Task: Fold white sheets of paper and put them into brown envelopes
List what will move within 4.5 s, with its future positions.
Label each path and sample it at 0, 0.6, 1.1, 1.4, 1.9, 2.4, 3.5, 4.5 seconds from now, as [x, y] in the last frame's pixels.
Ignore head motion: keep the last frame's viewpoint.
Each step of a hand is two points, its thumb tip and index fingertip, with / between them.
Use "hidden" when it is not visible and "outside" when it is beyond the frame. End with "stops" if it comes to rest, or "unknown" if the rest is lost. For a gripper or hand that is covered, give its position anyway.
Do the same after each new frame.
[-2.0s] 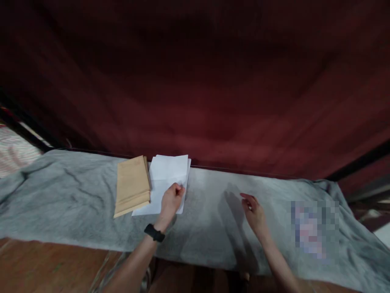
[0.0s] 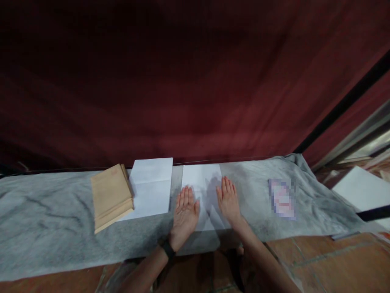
left hand: [196, 202]/[191, 189] [195, 178]/[190, 169] [194, 175]/[190, 166] [202, 173]/[203, 166] [190, 180]/[185, 172] [196, 209]/[193, 195] [205, 214]/[200, 197] [203, 213]/[205, 197]
right hand: [218, 190]/[222, 180] [205, 178]/[208, 171] [217, 174]/[221, 167] [206, 177]/[205, 170] [217, 178]/[223, 170] [202, 207]/[205, 192] [213, 209]/[214, 194] [204, 210]/[203, 195]

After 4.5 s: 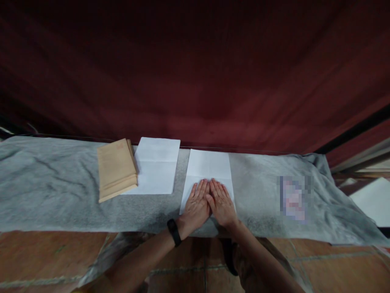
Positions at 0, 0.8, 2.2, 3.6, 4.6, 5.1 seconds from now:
left hand: [207, 200]/[211, 184] [208, 199]/[202, 182] [194, 190]/[191, 179] [205, 200]/[208, 185] [205, 188]/[205, 175] [207, 174]/[209, 165]
right hand: [208, 197]/[209, 182] [222, 192]/[230, 178] [233, 187]/[236, 178] [212, 199]/[212, 185] [216, 192]/[219, 180] [210, 172]/[209, 165]

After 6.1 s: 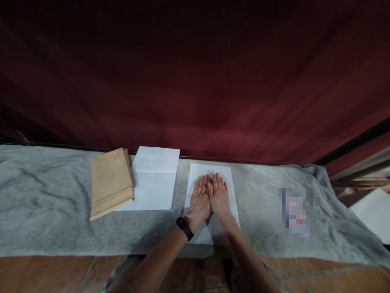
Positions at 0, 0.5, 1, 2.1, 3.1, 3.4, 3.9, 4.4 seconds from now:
left hand: [209, 193]/[209, 180] [203, 198]/[199, 184] [194, 205]/[191, 189] [194, 222]/[191, 203] [207, 194]/[206, 179] [207, 181]/[209, 170] [203, 177]/[199, 167] [197, 177]/[193, 168]
right hand: [211, 186]/[213, 177] [212, 198]/[215, 185] [223, 203]/[230, 189] [222, 221]/[228, 203] [225, 196]/[227, 183] [212, 175]/[210, 168] [213, 175]/[217, 167] [227, 180]/[233, 172]

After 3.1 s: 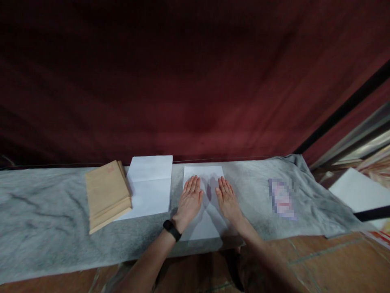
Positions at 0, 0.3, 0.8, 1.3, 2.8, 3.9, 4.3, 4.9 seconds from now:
white sheet of paper: [207, 199] [207, 199] [207, 199] [207, 199] [207, 199] [214, 187] [213, 193] [212, 198]
left hand: [201, 192]/[199, 179] [201, 181]/[202, 170] [197, 177]/[192, 169] [192, 178]/[186, 170] [197, 234]/[206, 213] [190, 202]/[190, 205] [191, 201]/[188, 208] [188, 204]/[188, 207]
right hand: [218, 191]/[219, 180] [204, 174]/[202, 168] [206, 174]/[209, 167] [219, 177]/[224, 169] [236, 210]/[225, 196] [233, 191]/[232, 199] [234, 196]/[232, 193] [235, 199]/[233, 191]

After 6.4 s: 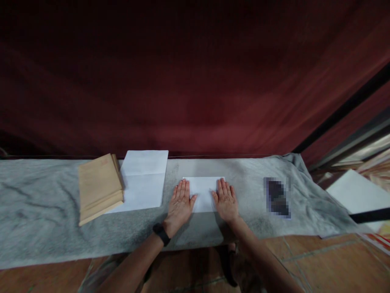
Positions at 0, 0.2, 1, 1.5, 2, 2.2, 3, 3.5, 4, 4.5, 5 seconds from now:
left hand: [195, 196]/[188, 183] [192, 196]/[186, 183] [199, 191]/[199, 179] [195, 191]/[190, 179] [191, 193]/[186, 179] [200, 200]/[200, 184] [192, 201]/[189, 187] [186, 196]/[183, 184] [200, 199]/[203, 186] [198, 191]/[197, 179] [195, 191]/[189, 179]
right hand: [214, 193]/[219, 181] [219, 194]/[224, 183] [204, 187]/[206, 178] [215, 189]/[220, 178] [220, 190]/[227, 179] [207, 195]/[210, 182] [213, 197]/[219, 184] [222, 193]/[228, 182] [201, 196]/[202, 184] [205, 191]/[208, 180] [213, 192]/[219, 180]

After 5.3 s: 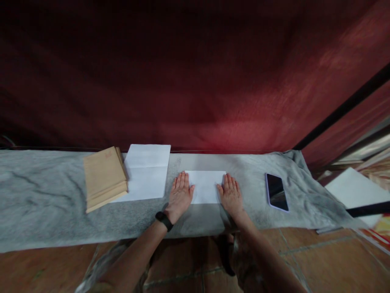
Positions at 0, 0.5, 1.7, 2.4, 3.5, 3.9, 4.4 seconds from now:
left hand: [192, 186]/[186, 175] [201, 199]/[202, 185] [187, 186]/[186, 180] [202, 187]/[201, 175] [202, 203]/[206, 191] [195, 203]/[202, 194] [200, 190]/[202, 178]
right hand: [219, 187]/[226, 177] [204, 197]/[205, 185] [204, 203]/[207, 190] [209, 182]/[210, 174] [210, 195]/[212, 183] [210, 193]/[213, 182] [202, 185]/[201, 177]

